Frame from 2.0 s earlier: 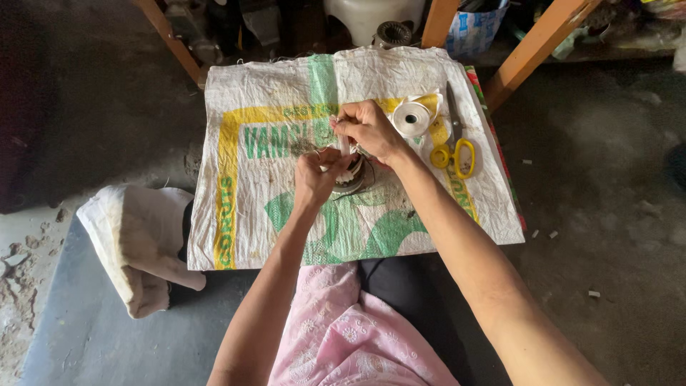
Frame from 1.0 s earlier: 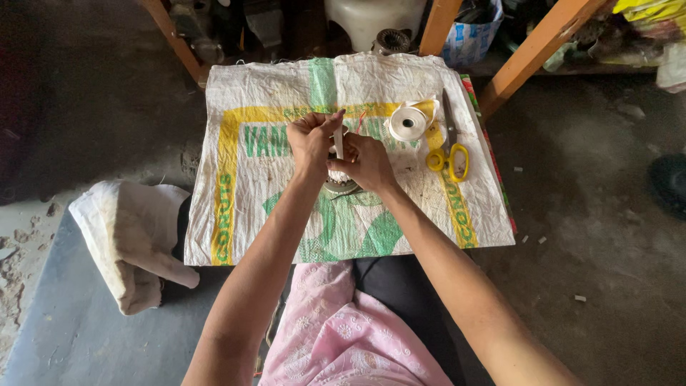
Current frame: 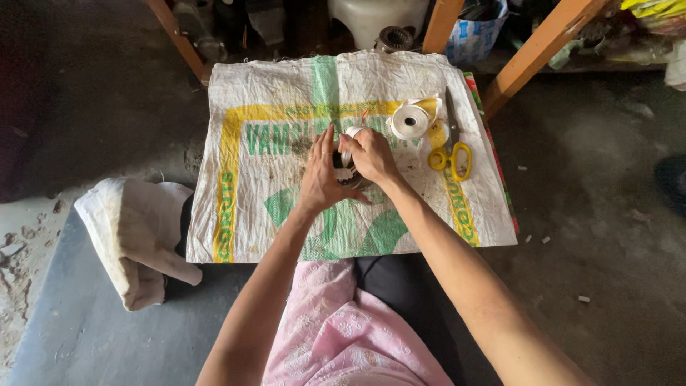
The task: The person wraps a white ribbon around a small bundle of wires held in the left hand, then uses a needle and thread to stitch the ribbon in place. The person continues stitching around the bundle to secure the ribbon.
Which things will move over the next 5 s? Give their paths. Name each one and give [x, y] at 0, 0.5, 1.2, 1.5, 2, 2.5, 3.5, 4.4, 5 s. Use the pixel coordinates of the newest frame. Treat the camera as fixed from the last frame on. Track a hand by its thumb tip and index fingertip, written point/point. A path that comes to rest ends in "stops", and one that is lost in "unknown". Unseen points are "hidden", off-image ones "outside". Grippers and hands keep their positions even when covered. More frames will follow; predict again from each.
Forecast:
left hand: [367, 202]/[329, 126] [366, 173]/[340, 139] [366, 177]/[341, 142] [366, 178]/[341, 142] [368, 180]/[342, 143] [369, 189]/[338, 140] [347, 155]/[339, 142] [346, 151]/[338, 147] [345, 149]/[343, 153]
right hand: [340, 135]/[345, 150] [340, 130]/[348, 154] [346, 127]/[349, 145] [345, 127]/[350, 140] [349, 128]/[352, 139] [335, 132]/[344, 146] [330, 123]/[339, 137] [362, 171]/[359, 164] [363, 187]/[363, 166]

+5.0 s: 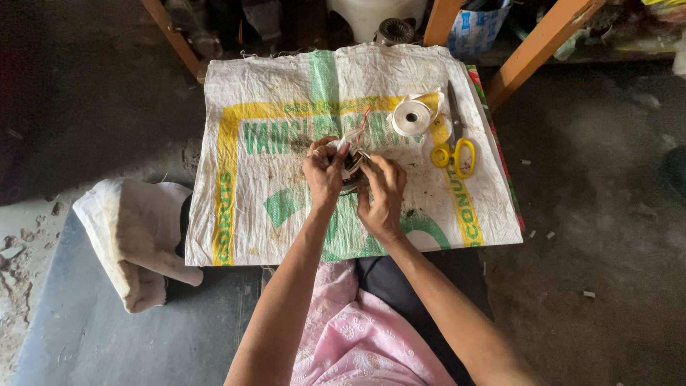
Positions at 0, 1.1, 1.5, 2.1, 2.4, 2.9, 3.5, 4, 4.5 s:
right hand: [365, 185]/[364, 163] [363, 177]/[366, 166] [356, 179]/[362, 171] [356, 180]/[356, 177] [355, 180]/[357, 175] [357, 179]/[354, 177] [363, 190]/[366, 172] [369, 174]/[371, 159] [346, 136]/[360, 149]

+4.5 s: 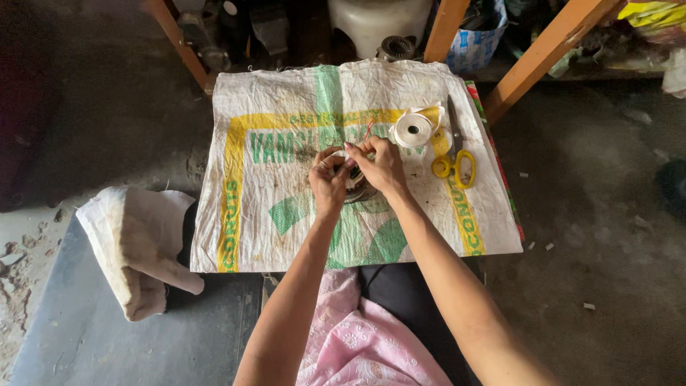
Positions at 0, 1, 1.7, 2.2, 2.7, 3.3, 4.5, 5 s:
white ribbon strip: [345, 153] [347, 148] [340, 152] [343, 151] [341, 139] [343, 130] [350, 165] [351, 166]
left hand: [353, 162]/[350, 160] [351, 167]/[346, 157] [339, 160]/[342, 156] [348, 138]/[345, 140] [347, 124]/[342, 126] [364, 173]/[340, 120] [371, 186]/[346, 149] [370, 190]/[346, 152]
right hand: [349, 147]/[362, 160] [339, 136]/[345, 140] [345, 157]/[348, 150] [339, 167]/[348, 168] [337, 164]/[339, 163] [345, 156]/[346, 161] [346, 143]/[352, 161] [345, 136]/[346, 153]

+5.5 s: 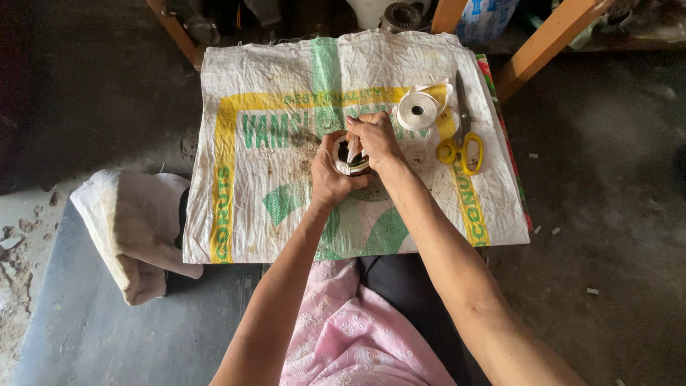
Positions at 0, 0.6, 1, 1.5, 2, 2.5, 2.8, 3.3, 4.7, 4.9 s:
white ribbon strip: [352, 150] [353, 145] [349, 144] [348, 178] [353, 190] [357, 191] [363, 194] [346, 194] stops
left hand: [371, 176]/[346, 134] [362, 171]/[338, 137] [348, 162]/[339, 152] [348, 156]/[352, 165] [349, 163]/[350, 166] [343, 165]/[347, 168] [346, 165]/[349, 166] [343, 168]/[344, 169] [339, 170]/[339, 171] [341, 170]/[339, 173]
right hand: [345, 118]/[347, 132] [349, 128]/[353, 143] [344, 143]/[350, 151] [348, 190]/[344, 187] [358, 225]/[350, 222] [360, 215]/[362, 214] [382, 207]/[382, 199] [374, 213]/[369, 214] [352, 193]/[357, 195] [359, 195]/[362, 193]

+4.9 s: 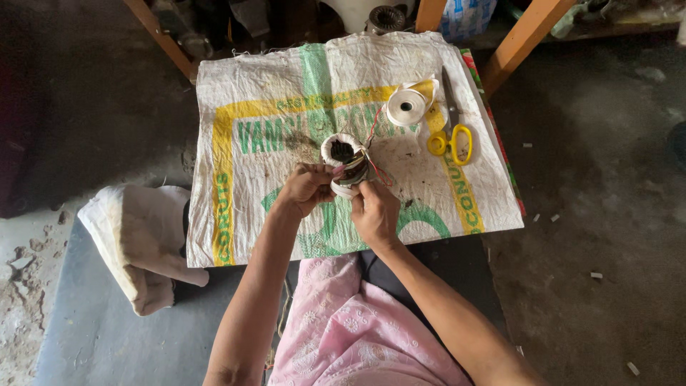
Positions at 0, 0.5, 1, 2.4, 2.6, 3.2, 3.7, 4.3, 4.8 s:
white ribbon strip: [342, 190] [342, 188] [342, 184] [353, 176] [355, 171] [356, 169] [357, 170] [356, 179] [348, 187]
right hand: [357, 193]/[359, 191] [354, 191]/[359, 190] [354, 185]/[353, 180] [362, 175]/[363, 176] [365, 170]/[365, 170] [366, 169]/[364, 167] [364, 167]/[363, 170] [355, 178]/[355, 171] [358, 190]/[355, 175]

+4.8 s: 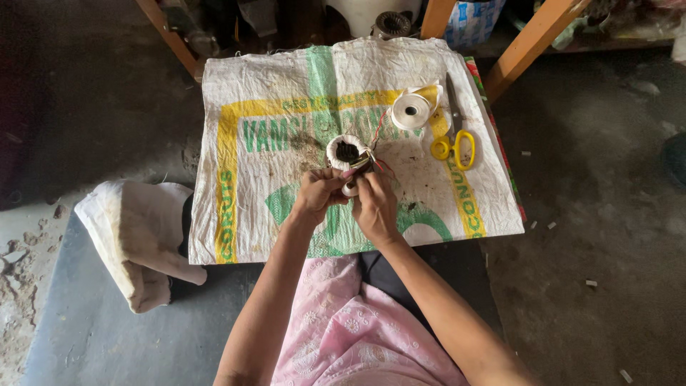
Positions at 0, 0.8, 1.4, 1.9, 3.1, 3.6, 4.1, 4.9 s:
white ribbon strip: [349, 189] [356, 185] [358, 190] [362, 192] [357, 182] [352, 152] [351, 150] [343, 160]
left hand: [349, 170]/[346, 182] [351, 173]/[352, 181] [357, 172]/[356, 180] [361, 172]/[359, 180] [360, 173]/[356, 177] [361, 176]/[355, 175] stops
right hand: [360, 193]/[357, 178] [370, 170]/[367, 169] [362, 154]/[351, 139] [354, 148]/[359, 148] [352, 149]/[357, 148] [360, 117]/[359, 116] [345, 109]/[355, 114] [337, 160]/[346, 140]

